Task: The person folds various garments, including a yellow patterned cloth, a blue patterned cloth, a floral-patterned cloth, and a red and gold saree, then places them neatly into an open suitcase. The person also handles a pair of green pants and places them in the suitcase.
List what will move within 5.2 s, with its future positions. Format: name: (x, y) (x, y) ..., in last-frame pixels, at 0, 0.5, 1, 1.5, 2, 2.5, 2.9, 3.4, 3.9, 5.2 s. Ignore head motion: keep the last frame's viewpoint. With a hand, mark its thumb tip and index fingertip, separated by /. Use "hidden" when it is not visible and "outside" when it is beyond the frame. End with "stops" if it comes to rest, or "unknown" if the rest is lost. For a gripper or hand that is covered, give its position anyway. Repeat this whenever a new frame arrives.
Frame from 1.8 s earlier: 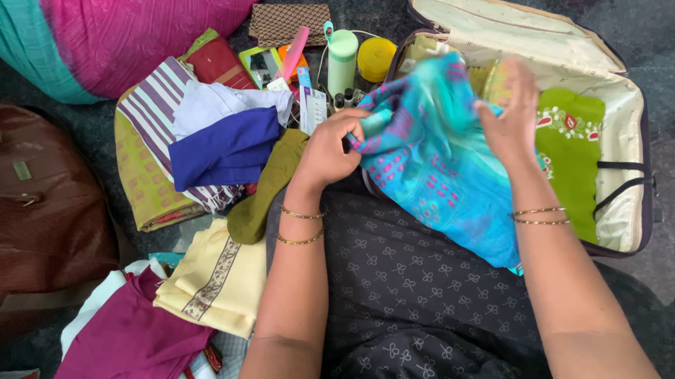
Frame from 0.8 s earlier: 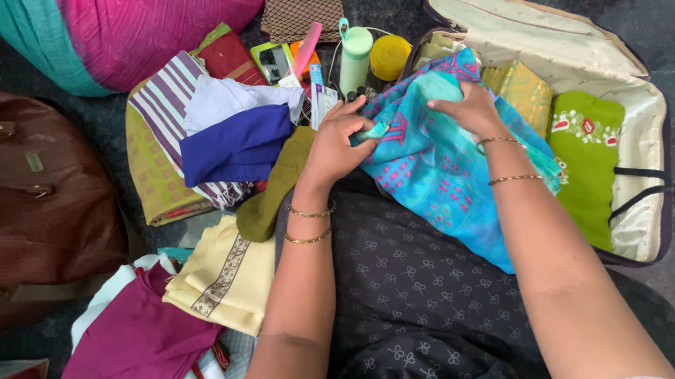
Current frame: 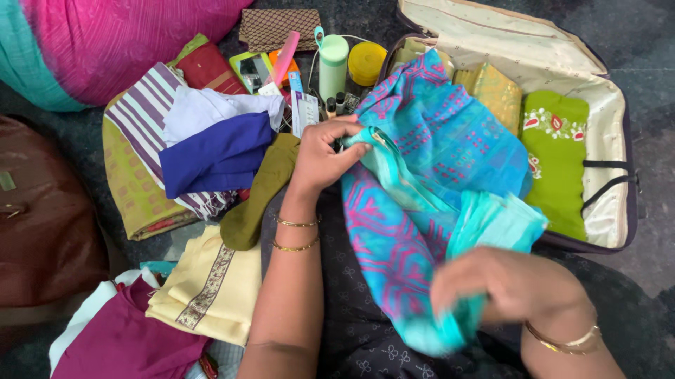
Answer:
blue and turquoise patterned cloth: (438, 189) (438, 173) (441, 175) (445, 178) (447, 184) (474, 223) (510, 247) (504, 126) (529, 64) (464, 168)
left hand: (366, 147)/(366, 136) (424, 167)/(410, 162) (431, 163)/(406, 165) (441, 190)/(429, 184) (384, 147)/(368, 115) (385, 129)/(364, 101) (369, 139)/(369, 129) outside outside (346, 234)/(341, 220)
right hand: (457, 329)/(445, 312) (415, 207)/(431, 183) (418, 218)/(426, 206) (440, 204)/(459, 187) (500, 217)/(501, 203) outside outside/(658, 361) (638, 314)/(622, 307) (643, 231)/(634, 224) (615, 196)/(618, 213)

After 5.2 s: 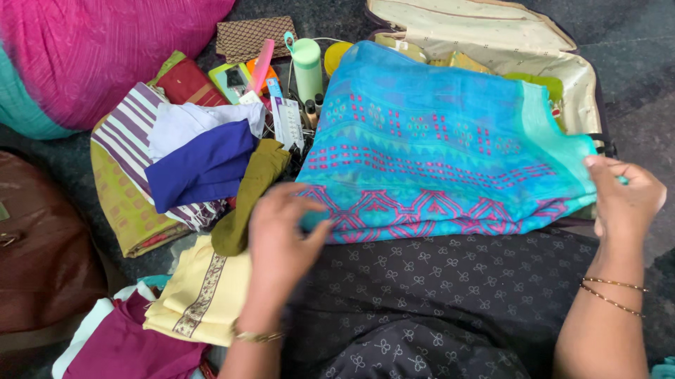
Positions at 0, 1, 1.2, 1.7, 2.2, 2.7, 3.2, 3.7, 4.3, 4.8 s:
blue and turquoise patterned cloth: (438, 153) (407, 152) (396, 148) (368, 152) (365, 153) (367, 154) (330, 223) (315, 233) (324, 234) (322, 235)
olive green pants: (250, 194) (250, 194) (250, 194) (250, 194) (250, 194) (230, 190) (217, 168) (211, 170) stops
left hand: (326, 226)/(319, 213) (441, 247)/(441, 233) (344, 175)/(338, 178) (331, 184)/(292, 147) (313, 188)/(306, 152) (322, 187)/(284, 150) (260, 224)/(263, 172) (237, 231)/(225, 189) (265, 221)/(231, 180) (213, 239)/(179, 225)
right hand: (592, 167)/(596, 183) (542, 106)/(570, 73) (404, 157)/(387, 118) (351, 218)/(341, 197) (423, 241)/(425, 182) (448, 220)/(433, 199) (406, 345)/(387, 329) (420, 188)/(426, 168) (435, 162)/(450, 143) (405, 161)/(413, 140)

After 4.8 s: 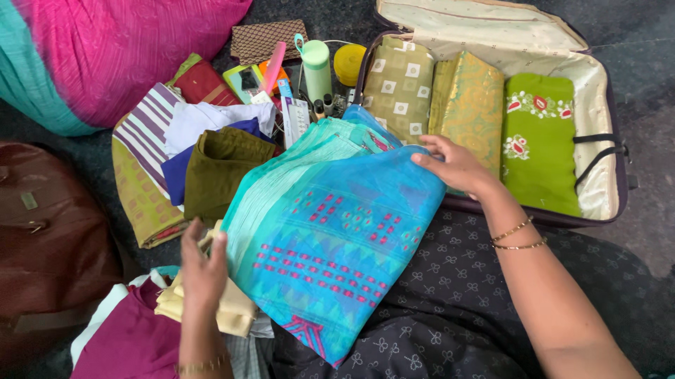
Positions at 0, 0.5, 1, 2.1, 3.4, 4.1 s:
blue and turquoise patterned cloth: (332, 232) (329, 239) (323, 237) (315, 225) (353, 242) (360, 244)
left hand: (227, 233)/(195, 219) (253, 281)/(250, 264) (259, 278)/(247, 260) (231, 253)/(233, 233) (279, 290)/(267, 249) (272, 284)/(262, 256)
right hand: (414, 158)/(422, 139) (357, 157)/(352, 150) (350, 142)/(347, 112) (377, 164)/(372, 150) (441, 158)/(438, 145) (376, 300)/(343, 303)

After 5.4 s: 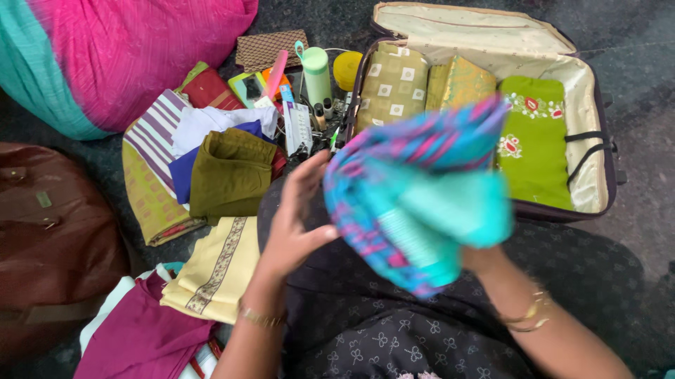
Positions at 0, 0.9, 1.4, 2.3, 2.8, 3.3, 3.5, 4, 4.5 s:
blue and turquoise patterned cloth: (417, 195) (560, 210) (577, 150) (541, 134) (539, 135) (544, 124) (541, 126) (545, 118) (545, 127)
left hand: (338, 232)/(321, 160) (507, 271)/(509, 209) (540, 200)/(525, 138) (521, 203)/(533, 179) (518, 229)/(539, 212) (516, 240)/(515, 202) (512, 245)/(519, 208) (516, 234)/(517, 194) (520, 241)/(531, 203)
right hand: (434, 203)/(433, 179) (602, 156)/(577, 152) (628, 111)/(615, 107) (553, 125)/(554, 103) (548, 134)/(578, 107) (542, 202)/(553, 215) (533, 203)/(551, 216) (504, 107)/(547, 65) (506, 109)/(537, 74)

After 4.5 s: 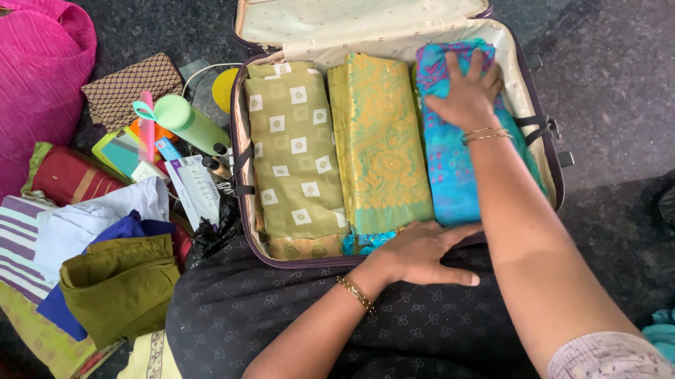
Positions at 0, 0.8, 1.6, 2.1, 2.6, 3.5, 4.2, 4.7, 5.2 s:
blue and turquoise patterned cloth: (469, 135) (463, 134) (469, 137) (463, 124) (456, 125) (462, 130) stops
left hand: (473, 285)/(476, 223) (467, 284)/(465, 230) (465, 254)/(462, 227) (434, 242)/(435, 225) (403, 255)/(402, 235) (279, 356)/(266, 333) outside outside (106, 343)/(77, 338)
right hand: (426, 102)/(448, 53) (481, 205)/(480, 200) (491, 211)/(520, 192) (485, 195)/(516, 161) (466, 174)/(508, 140) (311, 327)/(296, 277) outside outside/(90, 359) (121, 360)/(105, 324)

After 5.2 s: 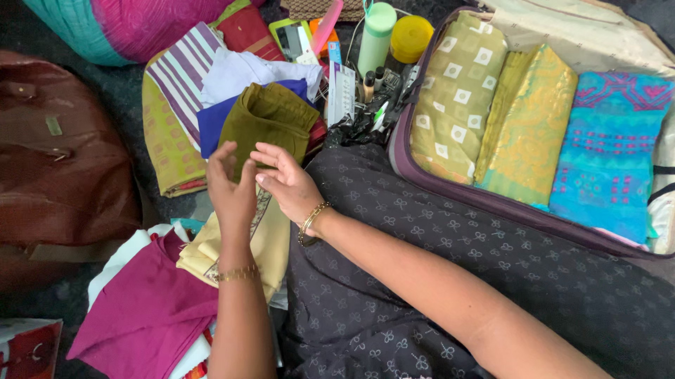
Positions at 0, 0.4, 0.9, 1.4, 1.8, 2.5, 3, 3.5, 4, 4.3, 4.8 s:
yellow patterned cloth with lace trim: (171, 147) (171, 147) (167, 138) (165, 130) (146, 133) (314, 205) (495, 212) (492, 206) (452, 207) (482, 211) (472, 199)
left hand: (249, 162)/(233, 146) (216, 147)/(191, 140) (167, 163)/(176, 165) (175, 139)/(178, 133) (121, 138)/(111, 118) (229, 244)/(248, 175) (399, 260)/(402, 218) (504, 238)/(463, 166) (456, 202)/(453, 187) (436, 196)/(444, 158) (379, 155)/(386, 126)
right hand: (260, 179)/(258, 147) (262, 184)/(258, 149) (258, 187)/(253, 151) (259, 186)/(254, 152) (261, 174)/(251, 155) (366, 186)/(339, 176) (538, 189)/(513, 170) (473, 214)/(490, 193) (492, 198)/(490, 179) (574, 193)/(570, 168) (589, 198)/(615, 175)

